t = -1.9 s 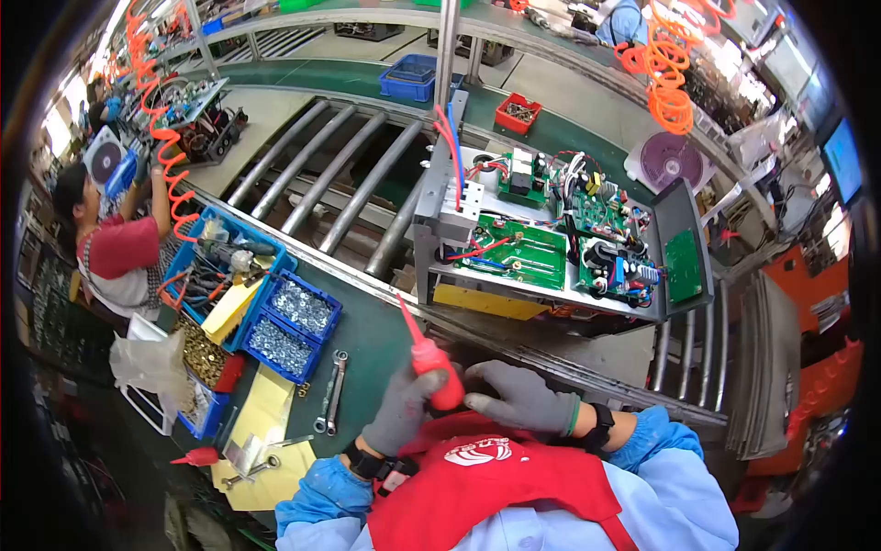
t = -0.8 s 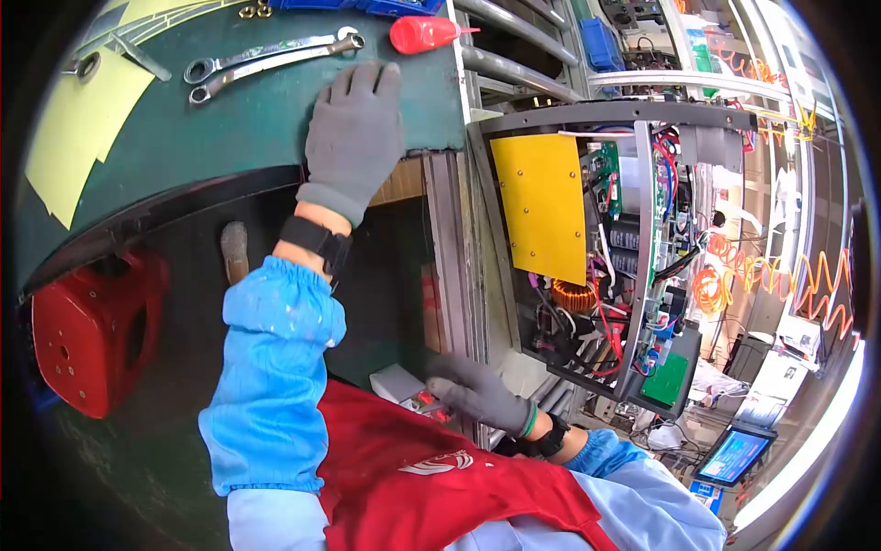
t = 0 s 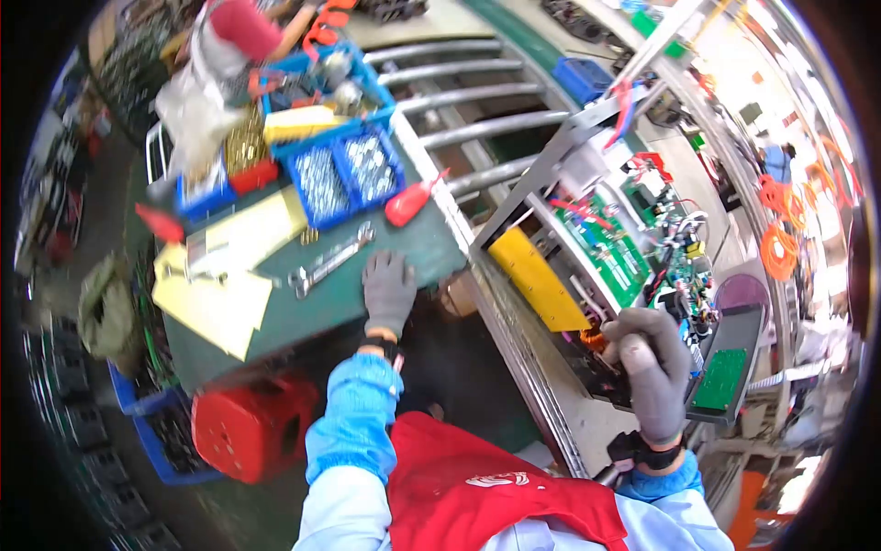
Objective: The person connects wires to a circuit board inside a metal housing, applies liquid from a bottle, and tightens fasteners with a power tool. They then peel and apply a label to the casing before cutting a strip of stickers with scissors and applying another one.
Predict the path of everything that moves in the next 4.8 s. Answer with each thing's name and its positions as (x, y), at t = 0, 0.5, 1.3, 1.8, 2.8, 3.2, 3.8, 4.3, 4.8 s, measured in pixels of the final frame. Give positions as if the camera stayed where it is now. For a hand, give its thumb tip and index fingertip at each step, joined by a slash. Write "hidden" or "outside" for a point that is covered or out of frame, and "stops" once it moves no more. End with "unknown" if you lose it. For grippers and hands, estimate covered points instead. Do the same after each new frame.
red and blue wires: (621, 113) (621, 113) (636, 127) (640, 136) (639, 135) (651, 128) (652, 115) stops
left hand: (410, 269)/(402, 258) (425, 240)/(423, 234) (633, 113)/(610, 102) (649, 122)/(641, 113) (639, 113)/(639, 111) (639, 107)/(637, 105) (649, 126)/(638, 114) stops
right hand: (629, 344)/(621, 319) (771, 141)/(769, 121) (695, 133)/(686, 128) (652, 130)/(647, 122) (639, 115)/(648, 109) (670, 139)/(664, 131) (651, 120)/(650, 113) (652, 121)/(654, 115) (645, 116)/(651, 113)

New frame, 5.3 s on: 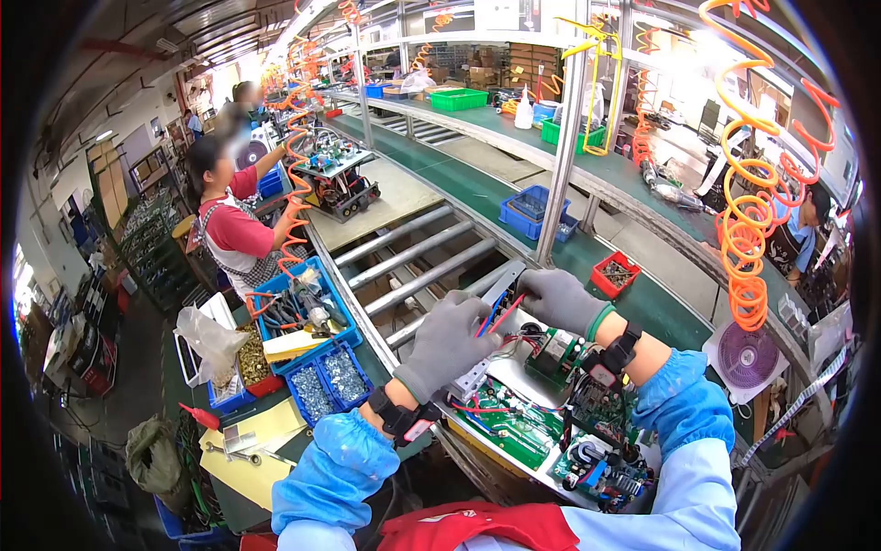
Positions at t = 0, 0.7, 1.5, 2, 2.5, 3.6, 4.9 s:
red and blue wires: (497, 314) (494, 311) (484, 328) stops
left hand: (493, 338)/(485, 315) (491, 336)/(485, 316) (348, 382)/(349, 383) (343, 356)/(340, 353) (414, 346)/(415, 328) (442, 327)/(446, 327) (439, 329)/(445, 327)
right hand: (523, 302)/(522, 293) (524, 291)/(531, 283) (516, 310)/(519, 308) (499, 325)/(501, 316) (416, 353)/(426, 336) (519, 291)/(519, 293) (513, 293)/(518, 303)

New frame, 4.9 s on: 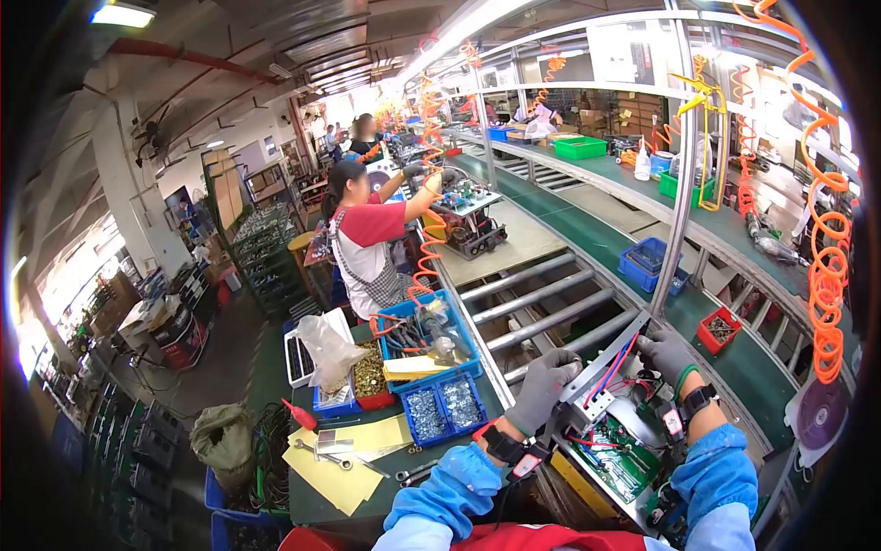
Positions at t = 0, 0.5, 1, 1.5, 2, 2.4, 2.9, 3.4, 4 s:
left hand: (575, 366)/(579, 365) (575, 363)/(577, 357) (599, 348)/(608, 343) (580, 353)/(580, 345) (574, 364)/(576, 361) (574, 364)/(578, 361) (578, 358)/(578, 350) (608, 367)/(610, 355) (579, 364)/(584, 364)
right hand: (637, 339)/(639, 349) (645, 334)/(645, 337) (615, 356)/(615, 347) (648, 336)/(643, 342) (636, 341)/(634, 349) (634, 344)/(635, 358) (641, 336)/(645, 337) (623, 365)/(621, 367) (630, 351)/(631, 354)

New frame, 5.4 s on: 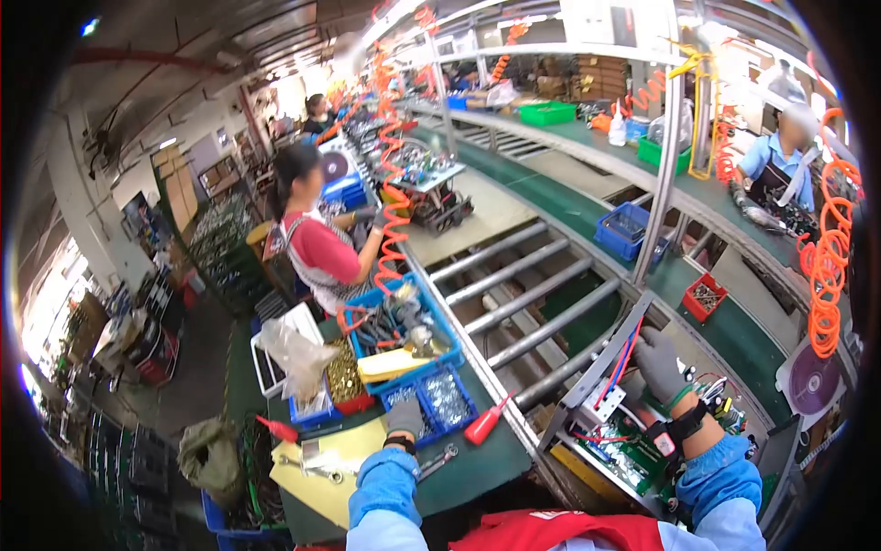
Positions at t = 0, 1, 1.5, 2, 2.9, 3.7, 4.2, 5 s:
left hand: (416, 411)/(414, 408) (502, 363)/(513, 352) (628, 356)/(628, 339) (622, 353)/(624, 339) (562, 347)/(576, 352) (569, 343)/(574, 333) (575, 350)/(577, 339) (649, 348)/(646, 327)
right hand: (635, 335)/(631, 343) (656, 328)/(652, 327) (650, 356)/(632, 365) (659, 344)/(646, 355) (632, 336)/(623, 341) (634, 330)/(628, 334) (634, 337)/(628, 341) (667, 336)/(645, 339)

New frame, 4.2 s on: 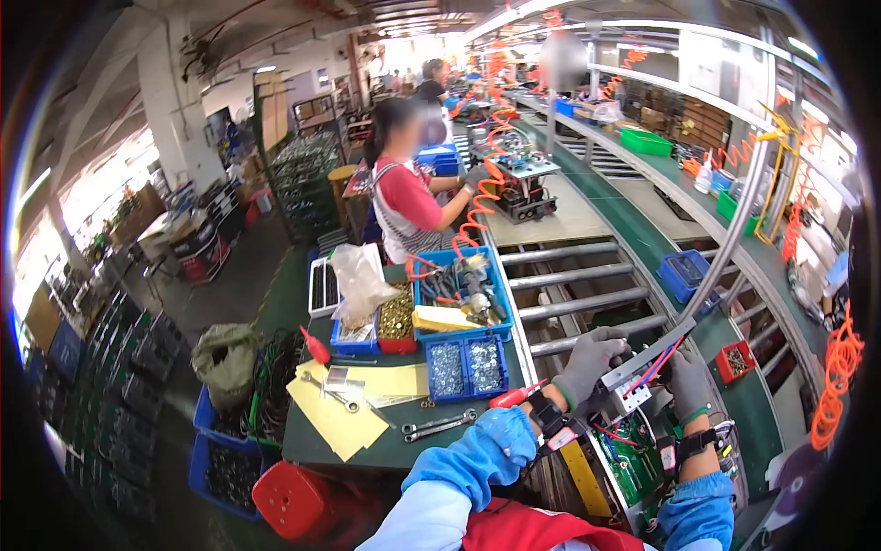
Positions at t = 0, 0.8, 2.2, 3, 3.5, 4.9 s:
left hand: (622, 342)/(625, 335) (686, 347)/(688, 328) (616, 333)/(623, 336) (620, 339)/(624, 333) (619, 340)/(624, 332) (628, 353)/(631, 345)
right hand: (670, 353)/(664, 356) (703, 339)/(685, 337) (677, 350)/(671, 351) (679, 347)/(672, 354) (677, 347)/(669, 357) (684, 351)/(683, 352)

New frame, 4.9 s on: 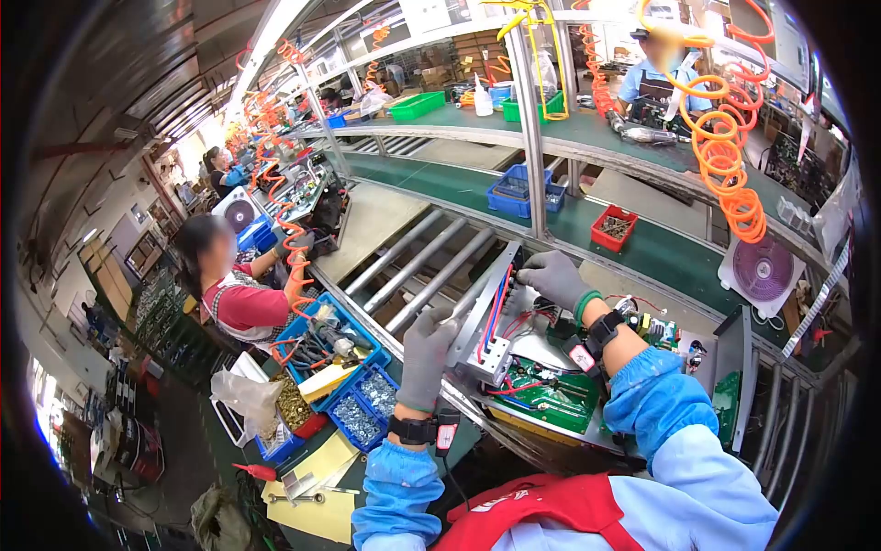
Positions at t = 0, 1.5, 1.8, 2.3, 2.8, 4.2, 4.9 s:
left hand: (452, 323)/(456, 312) (376, 430)/(380, 429) (306, 407)/(323, 410) (391, 361)/(389, 355) (483, 333)/(465, 310) (471, 337)/(466, 318) (476, 326)/(470, 316)
right hand: (523, 276)/(526, 275) (517, 265)/(512, 268) (517, 265)/(514, 269) (517, 266)/(519, 280) (519, 262)/(519, 277) (696, 262)/(701, 267) (736, 213)/(741, 215)

